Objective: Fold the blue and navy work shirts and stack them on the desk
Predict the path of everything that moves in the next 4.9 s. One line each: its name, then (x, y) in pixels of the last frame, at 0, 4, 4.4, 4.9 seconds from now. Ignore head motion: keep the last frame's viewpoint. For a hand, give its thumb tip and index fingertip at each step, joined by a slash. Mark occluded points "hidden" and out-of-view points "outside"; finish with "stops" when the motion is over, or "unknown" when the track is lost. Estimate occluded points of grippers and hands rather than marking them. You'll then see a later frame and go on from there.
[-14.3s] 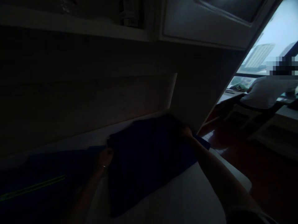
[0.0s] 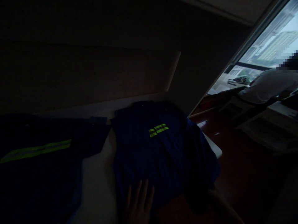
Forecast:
blue work shirt with wide neon stripes: (161, 156) hidden outside (3, 211)

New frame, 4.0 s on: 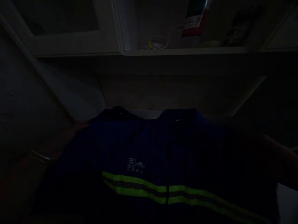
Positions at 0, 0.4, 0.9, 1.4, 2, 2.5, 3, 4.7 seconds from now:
blue work shirt with wide neon stripes: hidden (99, 171) (101, 152) (118, 149) (113, 154) (116, 138) stops
navy work shirt with neon stripe: hidden hidden hidden hidden (198, 139) (198, 139) (199, 147) (219, 176)

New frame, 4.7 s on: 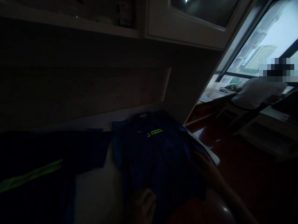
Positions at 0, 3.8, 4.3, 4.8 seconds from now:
navy work shirt with neon stripe: (161, 159) (4, 183) (21, 180) (21, 180)
right hand: (194, 159)/(193, 152) (74, 137)/(73, 133) (115, 130)/(112, 127) (143, 119)/(141, 116)

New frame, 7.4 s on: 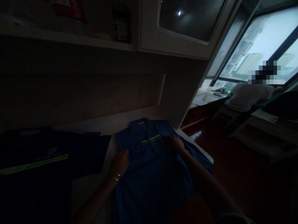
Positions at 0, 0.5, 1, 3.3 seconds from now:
lighter blue work shirt with thin neon stripes: (154, 168) (140, 186) (141, 193) outside
right hand: (168, 139)/(167, 137) (192, 150)/(191, 154) (163, 144)/(164, 144) (80, 138)/(78, 126)

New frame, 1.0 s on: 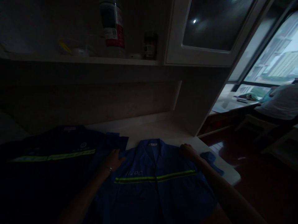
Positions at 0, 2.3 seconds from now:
lighter blue work shirt with thin neon stripes: (157, 196) (54, 178)
right hand: (179, 150)/(180, 151) (104, 136)/(103, 125)

